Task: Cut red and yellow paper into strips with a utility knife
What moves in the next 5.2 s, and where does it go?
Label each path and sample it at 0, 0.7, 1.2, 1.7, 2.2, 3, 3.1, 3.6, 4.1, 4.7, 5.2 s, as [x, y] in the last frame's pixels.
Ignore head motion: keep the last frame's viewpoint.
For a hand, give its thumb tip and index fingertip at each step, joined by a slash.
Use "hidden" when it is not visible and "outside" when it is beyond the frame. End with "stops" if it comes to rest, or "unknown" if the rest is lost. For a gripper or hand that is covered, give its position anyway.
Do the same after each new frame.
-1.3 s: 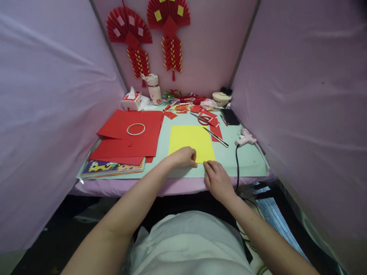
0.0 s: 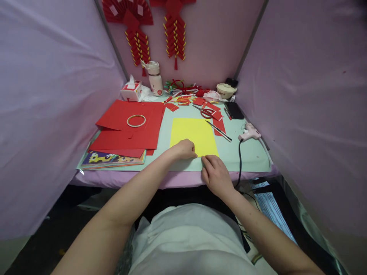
left hand: [196, 156]/[192, 157] [196, 157]/[192, 157] [191, 157]/[190, 156] [183, 156]/[181, 157] [182, 156]/[178, 159] [182, 156]/[178, 160] [181, 156]/[177, 160] [180, 156]/[177, 158] [176, 156]/[175, 158] stops
right hand: [204, 167]/[201, 157] [202, 167]/[199, 157] [199, 167]/[197, 157] [198, 167]/[195, 157] [197, 168]/[195, 156] [189, 169]/[188, 158] [189, 169]/[188, 158] [184, 171]/[183, 159] stops

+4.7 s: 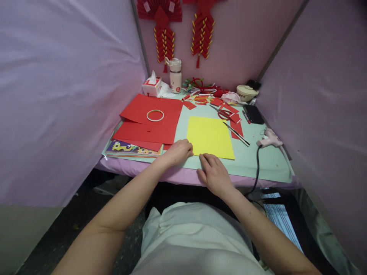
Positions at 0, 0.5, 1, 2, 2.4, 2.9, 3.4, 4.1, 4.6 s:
left hand: [191, 152]/[190, 155] [191, 152]/[190, 155] [189, 153]/[188, 155] [187, 152]/[186, 154] [187, 152]/[186, 154] [187, 151]/[186, 154] [184, 151]/[185, 153] [181, 153]/[188, 153] [182, 153]/[187, 153]
right hand: [198, 169]/[199, 155] [198, 170]/[198, 156] [194, 169]/[195, 155] [194, 169]/[194, 155] [192, 167]/[192, 154] [190, 168]/[189, 155] [189, 168]/[189, 155] [186, 168]/[186, 155] [186, 168]/[186, 155]

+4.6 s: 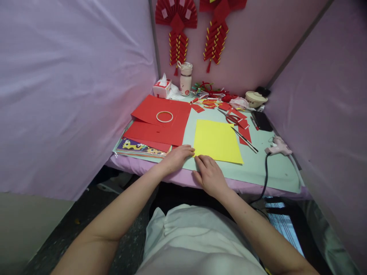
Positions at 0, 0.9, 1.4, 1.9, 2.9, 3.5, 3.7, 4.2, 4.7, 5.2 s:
left hand: [190, 155]/[195, 155] [191, 153]/[196, 149] [190, 153]/[195, 149] [190, 153]/[195, 149] [207, 172]/[208, 159] [208, 172]/[210, 160] [207, 172]/[208, 159] [207, 173]/[202, 157] [204, 172]/[199, 157] [204, 173]/[200, 157]
right hand: [194, 170]/[194, 157] [191, 170]/[193, 156] [191, 170]/[192, 156] [199, 169]/[200, 155] [210, 171]/[209, 159] [210, 171]/[208, 159] [209, 171]/[209, 159] [210, 171]/[210, 159] [209, 171]/[210, 159] [215, 171]/[215, 158]

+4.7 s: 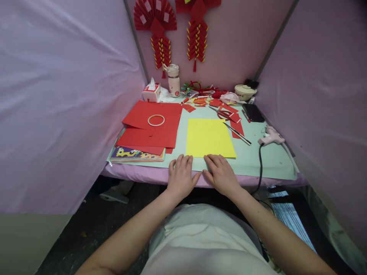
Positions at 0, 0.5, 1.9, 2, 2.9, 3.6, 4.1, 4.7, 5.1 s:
left hand: [199, 171]/[192, 157] [198, 172]/[193, 156] [220, 176]/[214, 157] [219, 176]/[214, 157] [218, 175]/[214, 157] [219, 172]/[217, 156] [219, 169]/[219, 160] stops
right hand: [204, 170]/[204, 157] [209, 168]/[208, 156] [219, 166]/[215, 157] [219, 166]/[215, 157] [232, 165]/[227, 158] [235, 160]/[228, 156] [229, 162]/[222, 160] [238, 163]/[231, 161] [245, 163]/[238, 162]

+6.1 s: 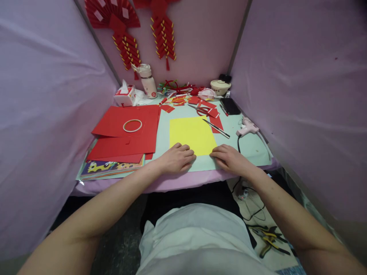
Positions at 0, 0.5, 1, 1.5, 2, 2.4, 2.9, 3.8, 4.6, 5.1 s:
left hand: [191, 164]/[195, 161] [187, 167]/[192, 160] [185, 170]/[191, 159] [186, 164]/[188, 161] [181, 164]/[184, 161] [176, 166]/[180, 162] [173, 168]/[176, 162] [169, 168]/[171, 161] [168, 165]/[172, 164] [169, 165]/[173, 162]
right hand: [216, 159]/[208, 157] [208, 160]/[202, 158] [198, 162]/[194, 159] [197, 162]/[193, 159] [197, 164]/[193, 160] [196, 164]/[192, 160] [188, 167]/[183, 160] stops

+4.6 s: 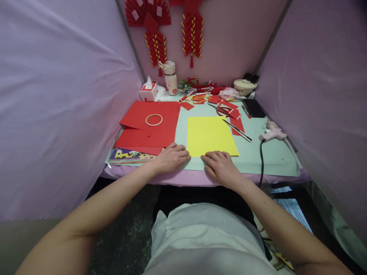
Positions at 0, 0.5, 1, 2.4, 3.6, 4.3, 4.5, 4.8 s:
left hand: [186, 160]/[189, 160] [187, 160]/[191, 158] [194, 160]/[198, 158] [201, 161]/[203, 158] [195, 164]/[199, 161] [183, 164]/[187, 162] stops
right hand: [206, 165]/[201, 158] [206, 165]/[201, 158] [206, 162]/[201, 160] [217, 162]/[212, 159] [213, 162]/[206, 162] [224, 162]/[217, 161] [229, 163]/[222, 161] [237, 164]/[230, 161]

